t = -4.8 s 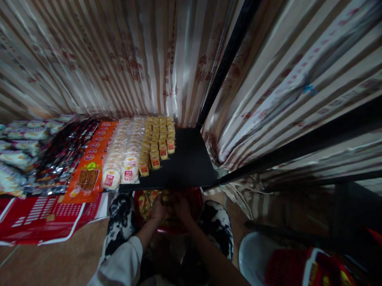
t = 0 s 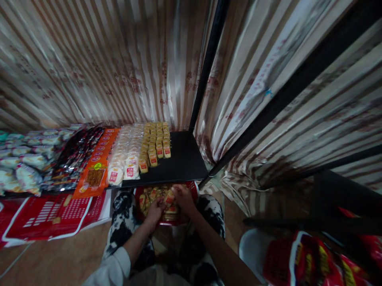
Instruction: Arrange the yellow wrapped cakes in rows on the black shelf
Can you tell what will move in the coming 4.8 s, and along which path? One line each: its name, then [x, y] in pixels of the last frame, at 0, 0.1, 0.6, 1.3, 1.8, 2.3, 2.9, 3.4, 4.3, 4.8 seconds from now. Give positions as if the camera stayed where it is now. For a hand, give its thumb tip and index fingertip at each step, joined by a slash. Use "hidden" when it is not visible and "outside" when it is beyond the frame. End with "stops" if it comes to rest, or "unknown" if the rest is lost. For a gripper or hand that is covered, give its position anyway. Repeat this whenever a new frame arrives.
yellow wrapped cake: [170, 197] [170, 196] [175, 179] [168, 153] stops
yellow wrapped cake: hidden hidden hidden hidden hidden hidden hidden hidden [174, 178] [172, 157]
left hand: [168, 201]/[167, 200] [169, 199]/[167, 197] [174, 185]/[172, 182] [166, 167]/[164, 162] [165, 165]/[163, 160] [164, 164]/[164, 159] [163, 211]/[166, 208] [163, 208]/[166, 203] [169, 179]/[171, 171] [171, 172]/[170, 163]
right hand: [173, 189]/[172, 188] [174, 188]/[173, 184] [174, 184]/[174, 177] [165, 159]/[166, 154] [164, 158]/[165, 155] [167, 161]/[162, 157] [173, 207]/[169, 205] [173, 207]/[169, 200] [176, 184]/[176, 180] [174, 160]/[174, 157]

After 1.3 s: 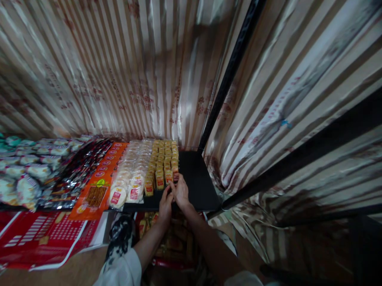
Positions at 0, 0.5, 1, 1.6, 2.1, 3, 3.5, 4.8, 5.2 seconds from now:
yellow wrapped cake: hidden hidden hidden hidden hidden [182, 208] [179, 182] [175, 178] [175, 178]
left hand: [172, 193]/[170, 185] [172, 190]/[170, 183] [171, 188]/[170, 182] [166, 246]/[168, 242] [165, 242]/[168, 234] [177, 210]/[179, 200] [179, 200]/[178, 188] [172, 228]/[179, 226] [165, 258]/[170, 250]
right hand: [172, 182]/[173, 176] [171, 181]/[172, 178] [174, 185]/[169, 180] [177, 242]/[173, 238] [177, 242]/[172, 231] [184, 216]/[184, 210] [182, 185]/[181, 181] [185, 214]/[182, 211] [177, 258]/[173, 252]

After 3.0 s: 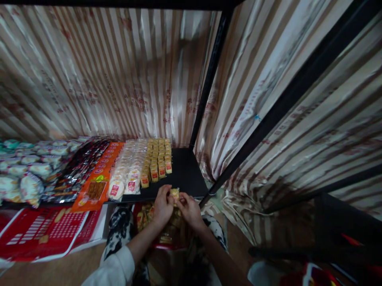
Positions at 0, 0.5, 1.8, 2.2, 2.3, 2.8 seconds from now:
yellow wrapped cake: [174, 195] [172, 174] [168, 171] stops
left hand: [169, 196]/[171, 187] [171, 188]/[170, 179] [166, 214]/[172, 212] [161, 242]/[165, 236] unknown
right hand: [176, 201]/[176, 197] [174, 176]/[174, 173] [177, 200]/[175, 199] [172, 241]/[168, 237] unknown

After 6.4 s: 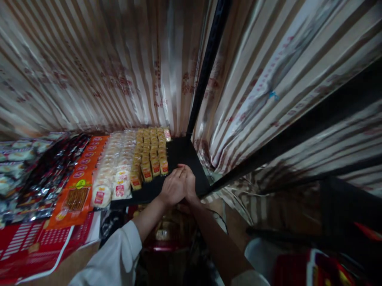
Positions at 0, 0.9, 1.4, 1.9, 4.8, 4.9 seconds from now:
yellow wrapped cake: hidden hidden hidden [171, 221] [169, 140] [169, 140]
left hand: [185, 188]/[189, 176] [169, 212]/[170, 202] unknown
right hand: [183, 172]/[178, 167] [172, 206]/[167, 203] [173, 208]/[167, 207] [182, 214]/[177, 211] [180, 185]/[173, 177] [178, 196]/[169, 190]

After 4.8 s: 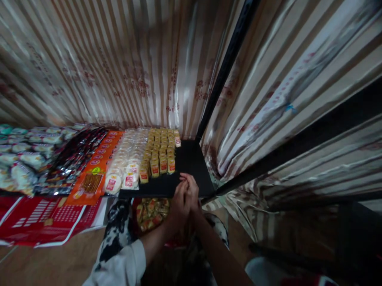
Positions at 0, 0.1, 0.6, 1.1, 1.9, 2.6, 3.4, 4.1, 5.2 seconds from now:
left hand: [185, 197]/[186, 186] [181, 205]/[182, 195] [147, 191]/[150, 178] [154, 190]/[155, 179] [154, 183]/[157, 173] [155, 182]/[157, 173] [157, 182]/[158, 174] [156, 184]/[159, 176] [136, 193]/[133, 182]
right hand: [185, 184]/[179, 176] [181, 194]/[174, 187] [158, 178]/[151, 171] [156, 176]/[150, 167] [143, 153]/[149, 146] unknown

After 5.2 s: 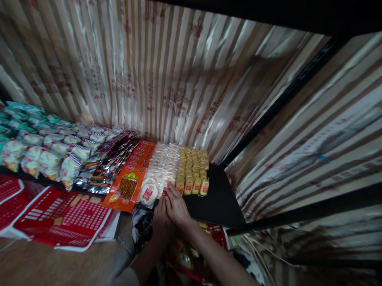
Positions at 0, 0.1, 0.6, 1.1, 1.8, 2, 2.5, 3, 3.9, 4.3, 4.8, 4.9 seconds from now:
left hand: [172, 210]/[171, 197] [173, 210]/[173, 197] [170, 211]/[172, 198] [169, 209]/[172, 195] [169, 207]/[173, 195] [169, 206]/[173, 195] [170, 205]/[173, 194] [170, 205]/[173, 194] [152, 202]/[152, 193] [153, 194]/[151, 186] stops
right hand: [167, 197]/[164, 188] [165, 194]/[165, 183] [166, 186]/[167, 175] [171, 173]/[169, 168] [173, 165]/[171, 163] [173, 163]/[172, 162] [173, 160]/[171, 160] [170, 170]/[166, 167] [185, 197]/[176, 193] [170, 198]/[160, 194] [150, 179]/[152, 169] [149, 176]/[152, 167]

